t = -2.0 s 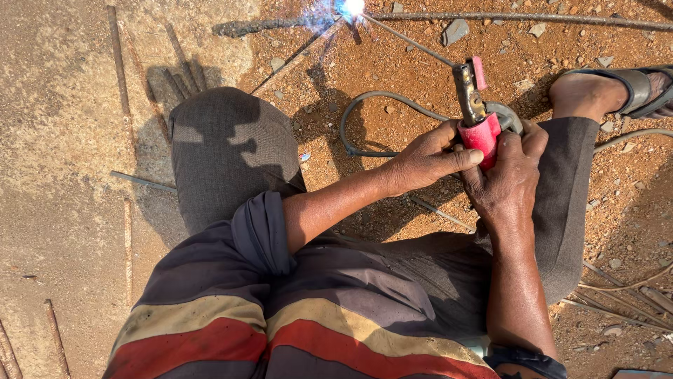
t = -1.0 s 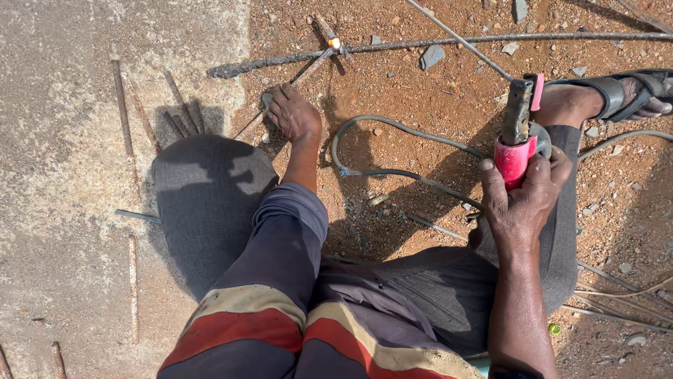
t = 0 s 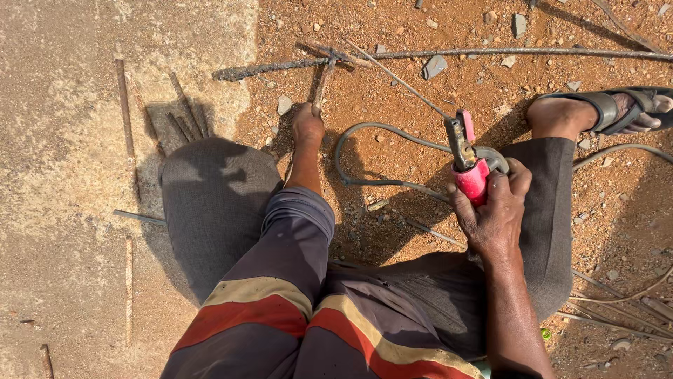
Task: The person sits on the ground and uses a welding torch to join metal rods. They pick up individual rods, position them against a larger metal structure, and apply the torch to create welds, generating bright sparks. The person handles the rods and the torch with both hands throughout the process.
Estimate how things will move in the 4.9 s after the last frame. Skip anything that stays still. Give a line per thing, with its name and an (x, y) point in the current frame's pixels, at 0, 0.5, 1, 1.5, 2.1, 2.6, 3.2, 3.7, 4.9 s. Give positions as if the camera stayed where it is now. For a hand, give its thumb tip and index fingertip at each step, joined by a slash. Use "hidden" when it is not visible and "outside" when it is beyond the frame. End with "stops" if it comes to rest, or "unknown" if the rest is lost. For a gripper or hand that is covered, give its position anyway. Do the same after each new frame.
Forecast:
red welding electrode holder: (469, 172) (439, 176) (429, 171) (416, 153) (422, 170) (440, 156) stops
T-shaped welded metal rod: (319, 97) (314, 97) (304, 131) (311, 120) stops
left hand: (314, 106)/(317, 111) (310, 109)/(309, 107) (329, 89)/(318, 87) (402, 174)/(407, 161) (424, 191)/(426, 176) (439, 178)/(441, 159) stops
right hand: (449, 186)/(484, 171) (427, 195)/(458, 173) (423, 192)/(451, 167) (412, 177)/(437, 148) (418, 189)/(444, 169) (435, 177)/(462, 151) stops

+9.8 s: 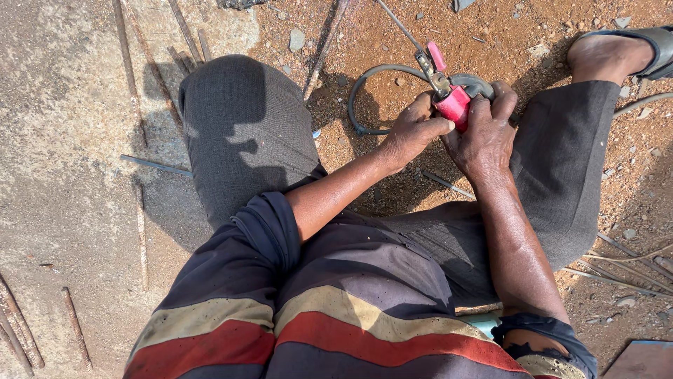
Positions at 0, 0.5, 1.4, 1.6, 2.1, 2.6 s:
red welding electrode holder: (450, 100) (449, 100) (535, 94) (536, 92) (580, 98) (487, 99)
T-shaped welded metal rod: (325, 47) (325, 47) (332, 24) (334, 16) (363, 48) outside
left hand: (449, 125)/(451, 104) (449, 125)/(449, 105) (311, 81)/(322, 66) (308, 62)/(315, 53) (342, 55)/(342, 46) outside
right hand: (446, 125)/(478, 95) (445, 124)/(477, 93) (507, 108)/(548, 90) (507, 107)/(549, 88) (542, 111)/(571, 102) (469, 114)/(490, 104)

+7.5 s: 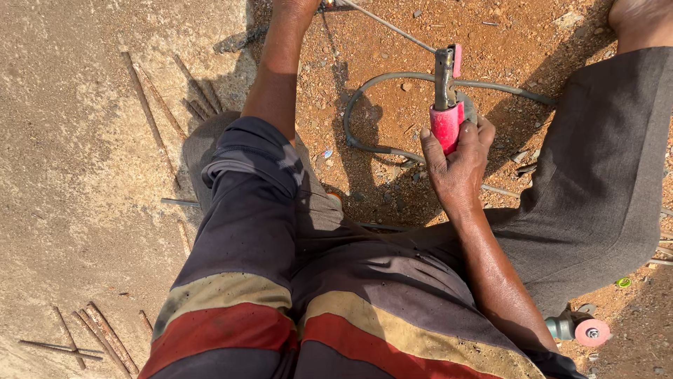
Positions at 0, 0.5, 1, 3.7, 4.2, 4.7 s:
red welding electrode holder: (446, 116) (429, 129) (429, 111) (443, 110) (440, 110) (459, 116)
T-shaped welded metal rod: hidden (315, 4) (301, 5) hidden hidden outside
right hand: (425, 133)/(452, 122) (412, 146)/(444, 130) (411, 139)/(430, 127) (422, 130)/(451, 120) (420, 129)/(449, 119) (438, 135)/(464, 125)

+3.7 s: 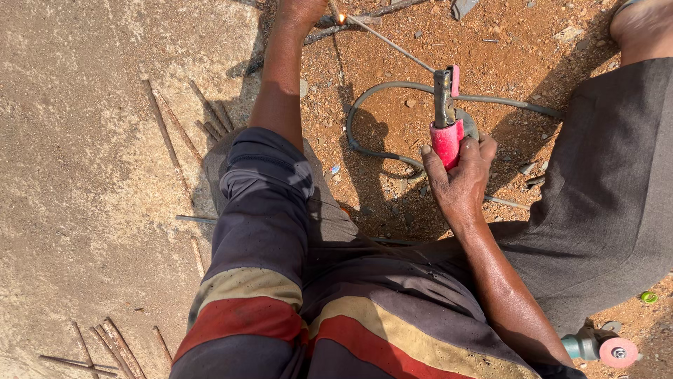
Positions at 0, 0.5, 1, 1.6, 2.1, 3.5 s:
red welding electrode holder: (446, 131) (443, 130) (462, 137) (480, 143) (463, 138) (436, 129)
T-shaped welded metal rod: hidden hidden (338, 5) (326, 6) (322, 6) (319, 11)
right hand: (426, 150)/(454, 140) (423, 150)/(452, 139) (441, 156)/(468, 146) (454, 158)/(479, 142) (442, 159)/(469, 145) (422, 149)/(448, 138)

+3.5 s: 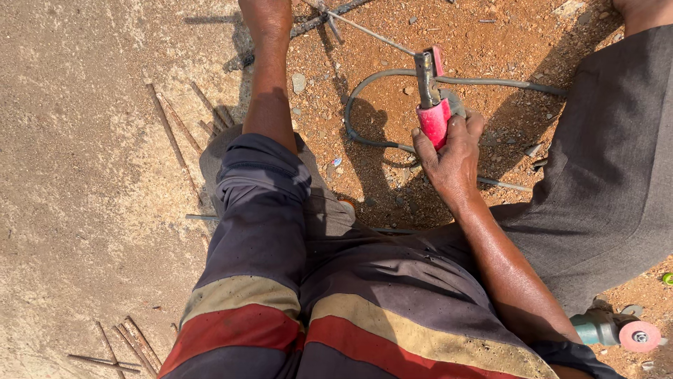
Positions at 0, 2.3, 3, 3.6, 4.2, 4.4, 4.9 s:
red welding electrode holder: (432, 113) (414, 118) (429, 110) (439, 107) stops
T-shaped welded metal rod: (314, 6) hidden (323, 23) (315, 10) (303, 5) (297, 15) (304, 12)

